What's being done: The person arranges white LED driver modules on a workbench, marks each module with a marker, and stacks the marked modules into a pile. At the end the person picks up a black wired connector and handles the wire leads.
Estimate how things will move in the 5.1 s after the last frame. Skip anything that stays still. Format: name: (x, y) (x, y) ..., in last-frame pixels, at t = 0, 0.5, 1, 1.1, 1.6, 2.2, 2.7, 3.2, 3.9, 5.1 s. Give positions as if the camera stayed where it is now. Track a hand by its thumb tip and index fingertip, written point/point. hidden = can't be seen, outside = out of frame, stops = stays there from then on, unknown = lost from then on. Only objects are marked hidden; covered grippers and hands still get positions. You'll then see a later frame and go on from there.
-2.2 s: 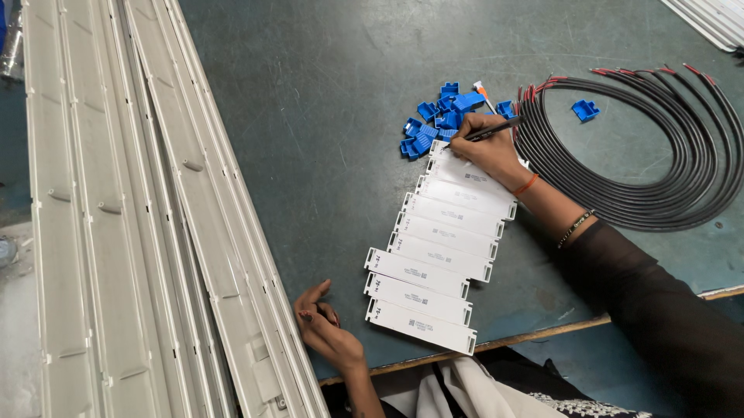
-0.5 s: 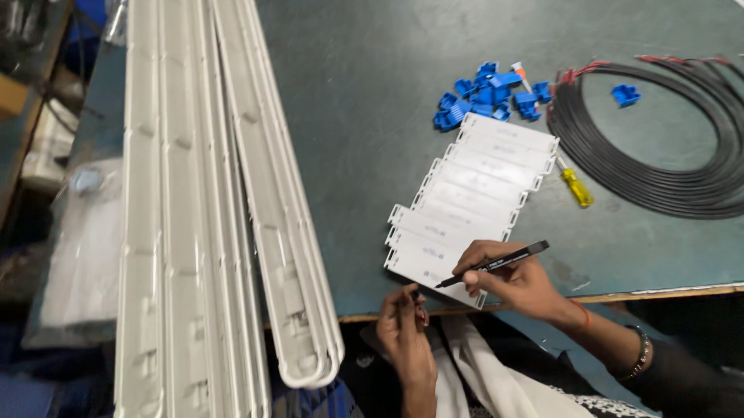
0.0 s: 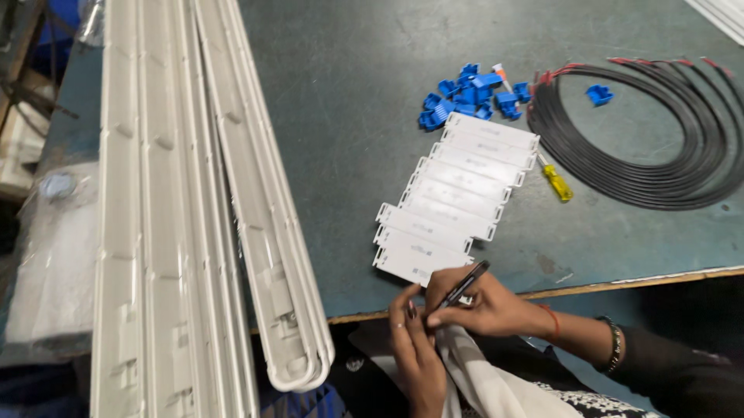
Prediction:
black marker pen: (459, 290) (366, 275) (331, 226) (323, 232) stops
bunch of three white LED drivers: (423, 248) (423, 248) (423, 248) (422, 252) (417, 255) (417, 263) (406, 254) (405, 256) (392, 266) (390, 256)
left hand: (411, 309)/(420, 292) (368, 297)/(368, 279) (360, 263)/(337, 253) (382, 286)/(356, 273) (406, 306)/(388, 289) (404, 307)/(383, 289) (396, 268)/(393, 256) (404, 264)/(384, 254) (389, 267)/(370, 258) (440, 268)/(361, 251)
right hand: (432, 323)/(434, 320) (442, 289)/(439, 252) (449, 267)/(447, 229) (430, 281)/(434, 230) (408, 291)/(420, 225) (432, 307)/(417, 232) (443, 247)/(410, 261) (426, 253)/(409, 217) (416, 251)/(403, 237) (466, 242)/(441, 214)

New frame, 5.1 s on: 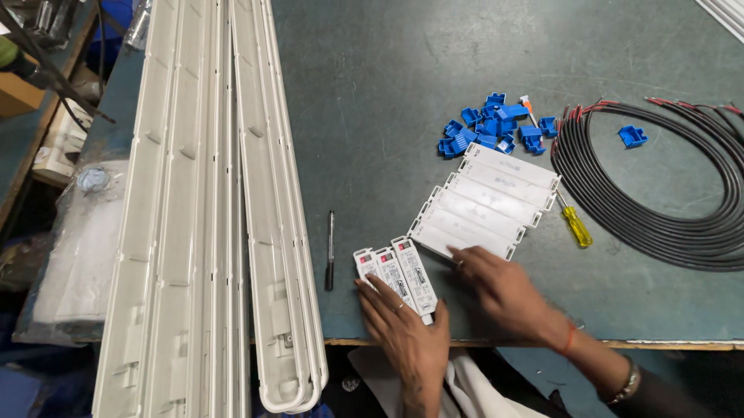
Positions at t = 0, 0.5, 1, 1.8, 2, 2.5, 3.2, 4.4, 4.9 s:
yellow-handled screwdriver: (572, 218) (572, 218) (572, 218) (598, 218) (604, 242) (502, 295) (476, 284) (462, 300) (461, 304)
bunch of three white LED drivers: (394, 284) (392, 280) (412, 311) (407, 284) stops
left hand: (444, 301)/(365, 276) (423, 300)/(349, 259) (408, 346)/(407, 271) (401, 293)/(405, 248) (433, 267)/(420, 242) (436, 265)/(417, 238) stops
right hand: (472, 279)/(450, 247) (470, 282)/(458, 247) (475, 278)/(462, 245) (606, 227)/(611, 213) (642, 222)/(640, 218) (529, 272)/(524, 289) (501, 262)/(509, 291) (490, 289)/(493, 316) (479, 296)/(490, 321)

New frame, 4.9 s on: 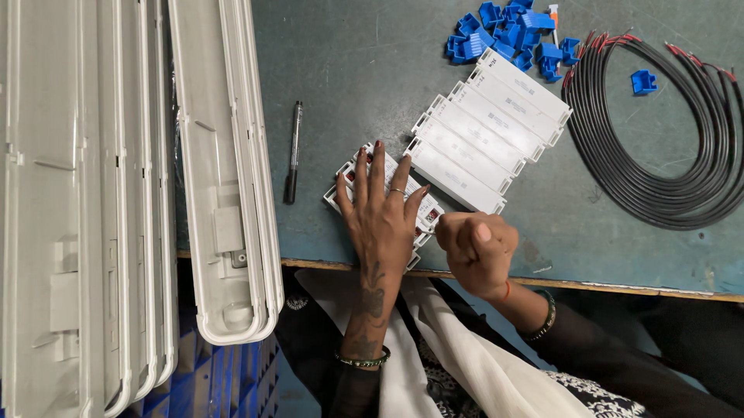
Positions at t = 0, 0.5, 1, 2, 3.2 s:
yellow-handled screwdriver: (456, 236) (445, 261) (438, 267) (499, 260) hidden
left hand: (425, 189)/(405, 156) (425, 188)/(405, 157) (427, 187)/(405, 156) (384, 232)/(348, 205) (427, 215)/(400, 178)
right hand: (484, 229)/(480, 256) (495, 253)/(484, 277) (465, 261)/(465, 282) (459, 237)/(461, 210) (468, 232)/(454, 201)

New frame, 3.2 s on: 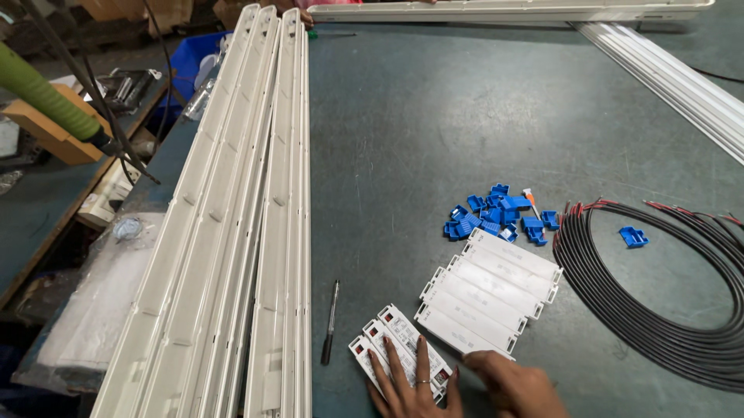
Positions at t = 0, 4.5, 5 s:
bunch of three white LED drivers: (401, 358) (384, 180) (387, 182)
left hand: (452, 372)/(419, 337) (399, 205)/(395, 194) (432, 290)/(420, 265)

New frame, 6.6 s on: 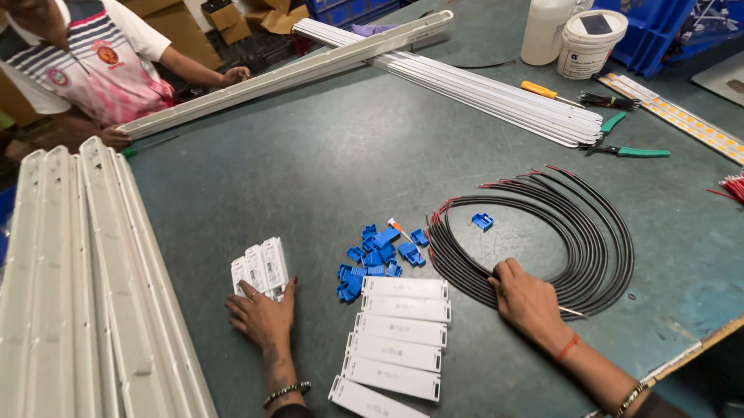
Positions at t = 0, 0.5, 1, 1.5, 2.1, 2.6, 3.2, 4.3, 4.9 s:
yellow-handled screwdriver: (541, 296) (529, 298) (528, 291) (489, 293) (433, 293) (425, 273) (484, 309) (461, 374) (546, 327)
bunch of three white LED drivers: (262, 274) (259, 274) (267, 331) (287, 394) stops
group of white LED drivers: (394, 363) (394, 363) (394, 363) (394, 363) (391, 376) (375, 356) (388, 363) (414, 408) outside
white LED driver module: (406, 308) (406, 308) (406, 308) (406, 308) (409, 328) (405, 306) (433, 304) (401, 348) (467, 347)
white LED driver module: (405, 287) (405, 287) (405, 287) (405, 287) (412, 306) (408, 286) (449, 287) (462, 374) (494, 320)
left hand: (297, 274)/(233, 274) (289, 258)/(234, 258) (295, 313)/(248, 305) (321, 383)/(275, 390) (378, 402)/(340, 396) (381, 379)/(316, 377) outside/(323, 407) (412, 375)/(403, 375) outside
right hand: (490, 281)/(501, 277) (490, 284)/(498, 279) (493, 281)/(500, 275) (468, 289)/(457, 272) (408, 299)/(410, 286) (400, 271)/(401, 258) (459, 294)/(448, 279) (430, 385)/(413, 349) (518, 319)/(516, 323)

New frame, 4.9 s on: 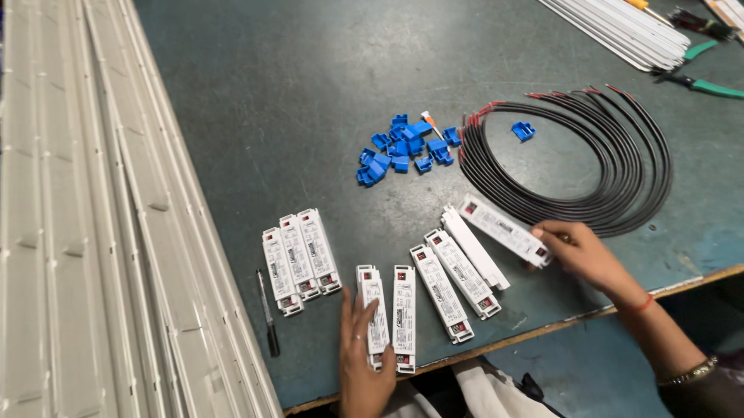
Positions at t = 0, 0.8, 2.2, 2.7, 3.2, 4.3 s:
left hand: (384, 347)/(374, 298) (403, 333)/(374, 303) (513, 268)/(482, 225) (509, 266)/(478, 215) (423, 266)/(389, 228) (381, 306)/(366, 278)
right hand: (533, 230)/(528, 235) (513, 237)/(521, 221) (512, 235)/(502, 215) (514, 247)/(517, 211) (545, 233)/(537, 204) (509, 251)/(519, 224)

